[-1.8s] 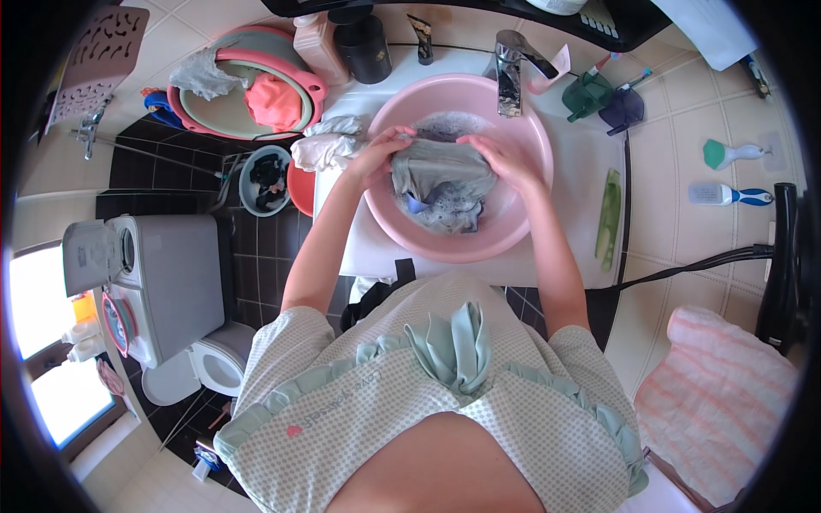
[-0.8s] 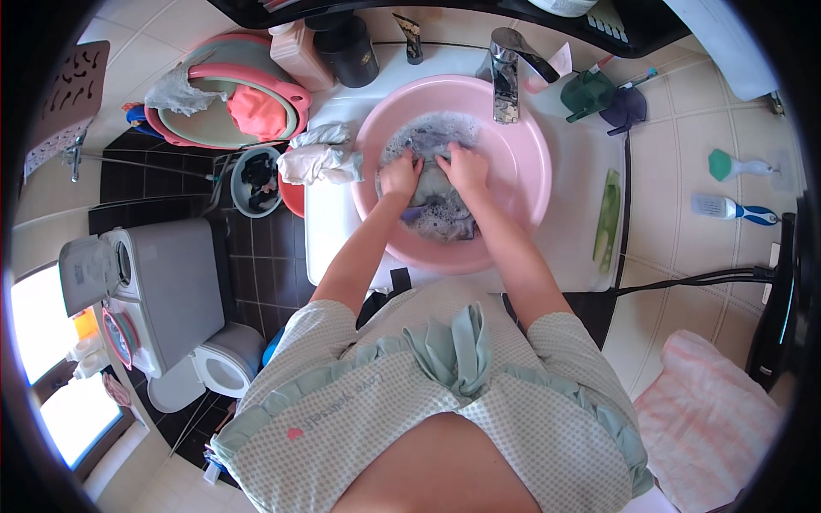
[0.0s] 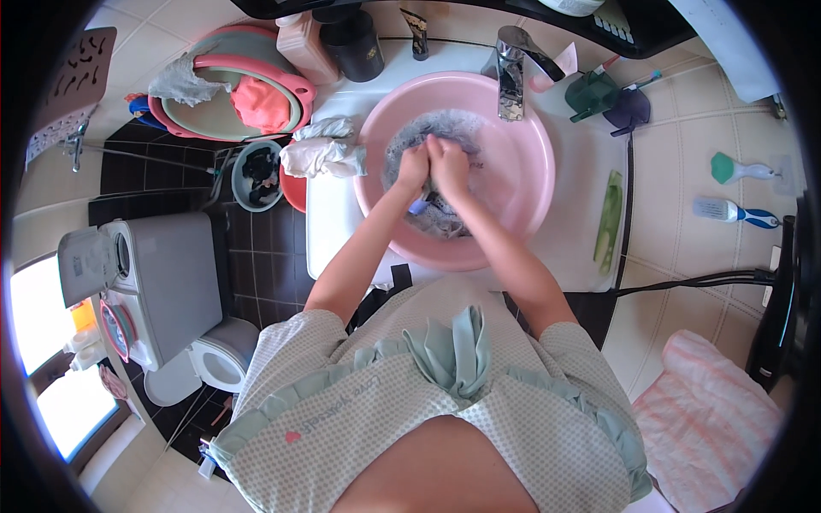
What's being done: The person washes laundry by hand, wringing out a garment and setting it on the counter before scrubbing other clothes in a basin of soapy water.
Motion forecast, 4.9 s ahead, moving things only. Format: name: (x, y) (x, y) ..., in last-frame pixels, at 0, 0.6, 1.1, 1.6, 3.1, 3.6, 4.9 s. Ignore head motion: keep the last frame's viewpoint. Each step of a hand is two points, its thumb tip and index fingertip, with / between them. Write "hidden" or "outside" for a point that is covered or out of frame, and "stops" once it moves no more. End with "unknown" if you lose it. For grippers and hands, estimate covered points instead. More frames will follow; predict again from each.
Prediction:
grey underwear with blue waistband: (428, 183) (440, 180) (447, 174) (447, 168) (427, 175) (427, 173) (436, 183)
left hand: (424, 142)/(435, 151) (436, 141)/(445, 153) (438, 144)/(448, 145) (430, 155)/(429, 155) (430, 131)/(440, 142) (417, 151)/(435, 133) (422, 156)/(410, 146)
right hand: (431, 137)/(428, 147) (448, 128)/(443, 141) (453, 134)/(446, 139) (462, 138)/(458, 143) (432, 137)/(432, 153) (434, 174)/(431, 158) (446, 153)/(454, 154)

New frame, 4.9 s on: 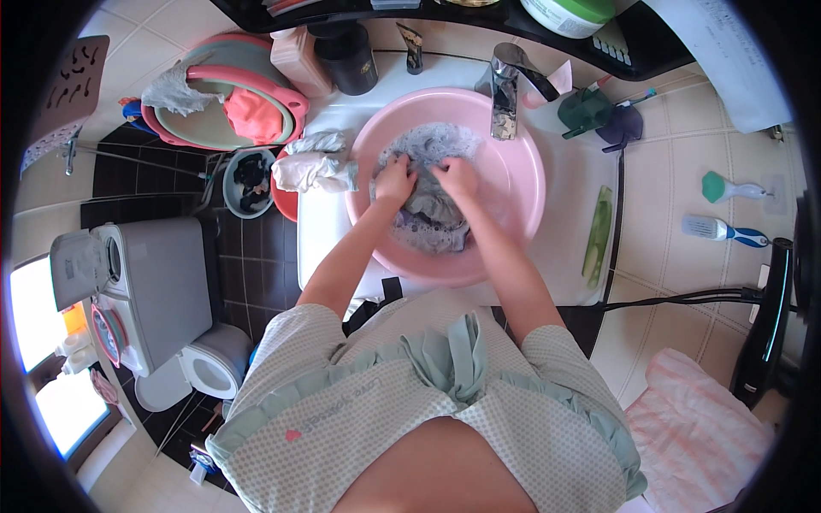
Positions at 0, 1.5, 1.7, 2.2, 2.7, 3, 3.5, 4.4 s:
grey underwear with blue waistband: (427, 196) (413, 187) (428, 176) (428, 171) (429, 182) (427, 183) (429, 192) (428, 191)
left hand: (414, 168)/(402, 158) (401, 141)/(401, 150) (391, 150)/(389, 145) (402, 200)/(406, 186) (409, 188)/(411, 176) (397, 204)/(394, 198) (408, 195)/(405, 183) (419, 174)/(402, 162)
right hand: (438, 166)/(446, 167) (425, 155)/(427, 168) (465, 144)/(470, 143) (413, 207)/(420, 191) (449, 181)/(464, 177) (456, 224)/(457, 215) (446, 190)/(447, 185) (436, 172)/(445, 172)

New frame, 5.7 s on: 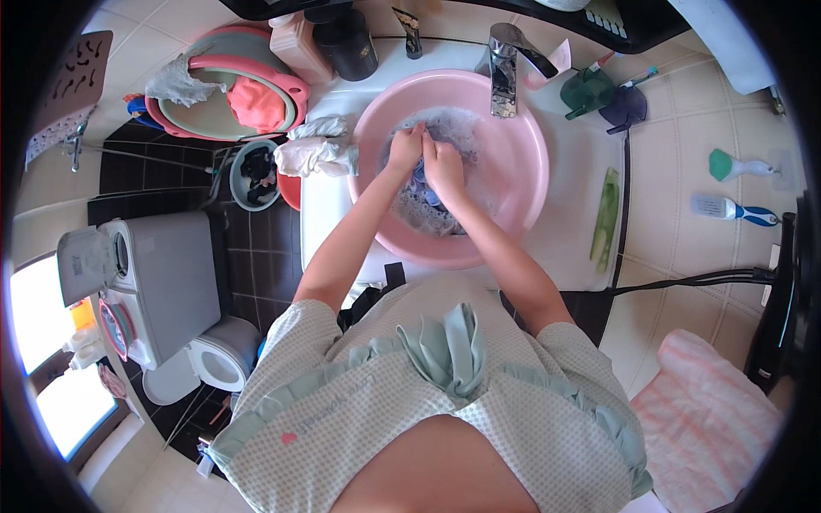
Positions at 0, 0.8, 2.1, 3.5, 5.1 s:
grey underwear with blue waistband: (425, 173) (419, 158) (430, 177) (432, 158) (439, 165)
left hand: (419, 122)/(429, 138) (388, 128)/(385, 126) (414, 164)/(410, 143) (416, 134)/(421, 145) (430, 111)/(439, 127)
right hand: (427, 135)/(424, 151) (441, 168)/(450, 158) (439, 159)/(446, 150) (443, 128)/(448, 139) (441, 118)/(433, 126)

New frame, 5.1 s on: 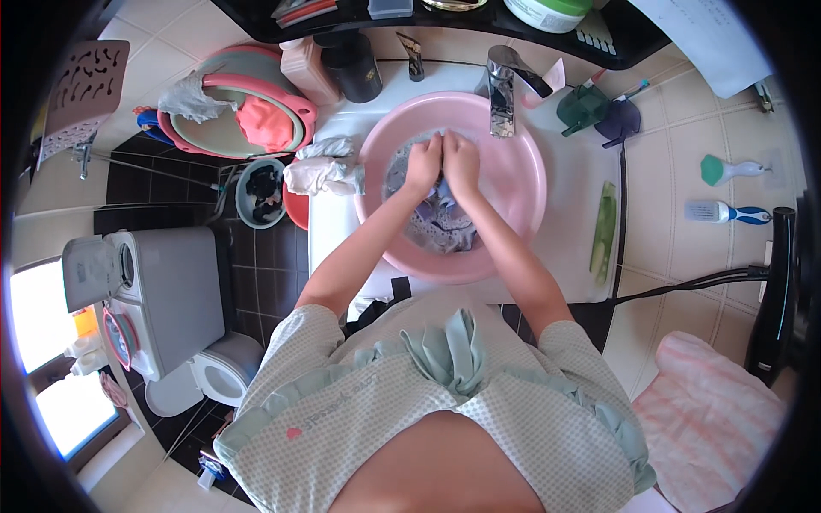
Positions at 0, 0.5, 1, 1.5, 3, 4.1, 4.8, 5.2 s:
left hand: (432, 132)/(440, 147) (448, 171)/(452, 175) (427, 212)/(428, 183) (405, 167)/(415, 148) (422, 182)/(413, 176) (428, 152)/(442, 159) (407, 164)/(408, 161) (421, 169)/(408, 170)
right hand: (442, 138)/(435, 146) (454, 143)/(449, 145) (452, 192)/(458, 182) (459, 160)/(475, 162) (439, 174)/(448, 166) (442, 143)/(445, 154) (452, 161)/(456, 158) (434, 176)/(450, 173)

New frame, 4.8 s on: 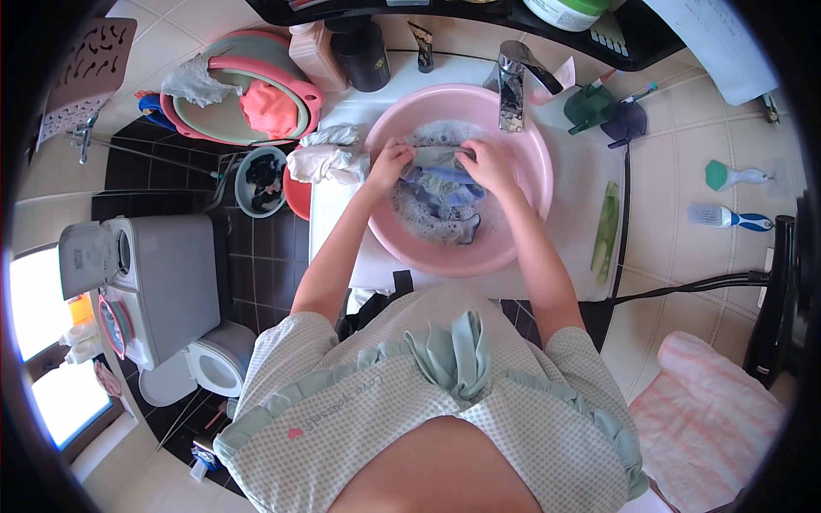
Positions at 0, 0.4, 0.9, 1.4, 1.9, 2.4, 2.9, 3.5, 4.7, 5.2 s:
grey underwear with blue waistband: (439, 173) (436, 184) (435, 176) (429, 180) (438, 185) (462, 181) (443, 185) (441, 165) (433, 190) (427, 186)
left hand: (414, 156)/(415, 152) (426, 161)/(414, 161) (431, 141)/(433, 151) (434, 134)/(439, 148) (440, 146)/(449, 153) (452, 170)/(457, 174) (430, 186)/(426, 175) (426, 144)/(419, 144) (432, 137)/(439, 152) (426, 132)/(440, 145)
right hand: (459, 154)/(463, 151) (440, 169)/(455, 167) (431, 151)/(441, 150) (440, 139)/(435, 151) (445, 140)/(448, 153) (473, 150)/(471, 155) (445, 191)/(455, 184) (465, 135)/(463, 139) (426, 144)/(432, 150) (429, 145)/(433, 159)

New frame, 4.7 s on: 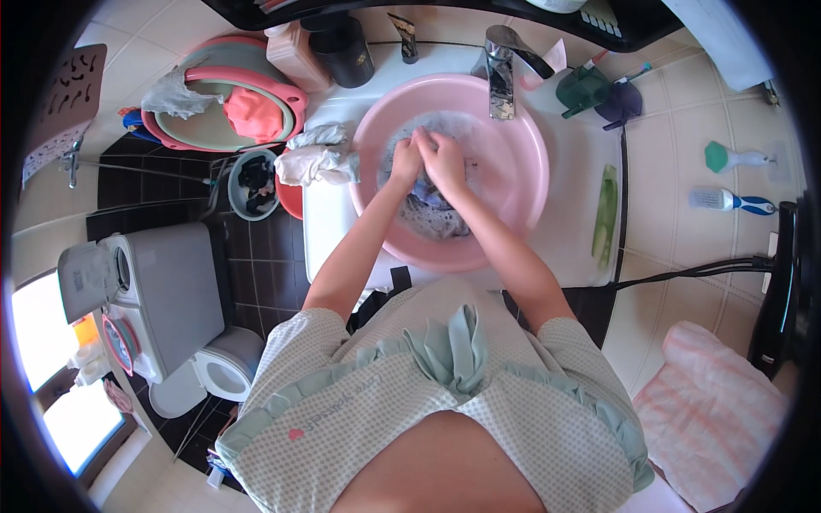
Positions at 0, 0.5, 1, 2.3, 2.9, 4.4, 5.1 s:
grey underwear with blue waistband: (426, 183) (419, 180) (414, 171) (448, 155) (442, 170) (426, 175) (418, 183)
left hand: (421, 130)/(430, 144) (415, 125)/(430, 138) (412, 124)/(420, 133) (399, 169)/(409, 131) (447, 173)/(450, 151) (422, 153)/(414, 163) (420, 130)/(422, 144)
right hand: (415, 138)/(423, 143) (419, 139)/(424, 153) (409, 127)/(414, 139) (514, 151)/(505, 140) (485, 156)/(494, 151) (439, 147)/(448, 150) (424, 133)/(421, 145)

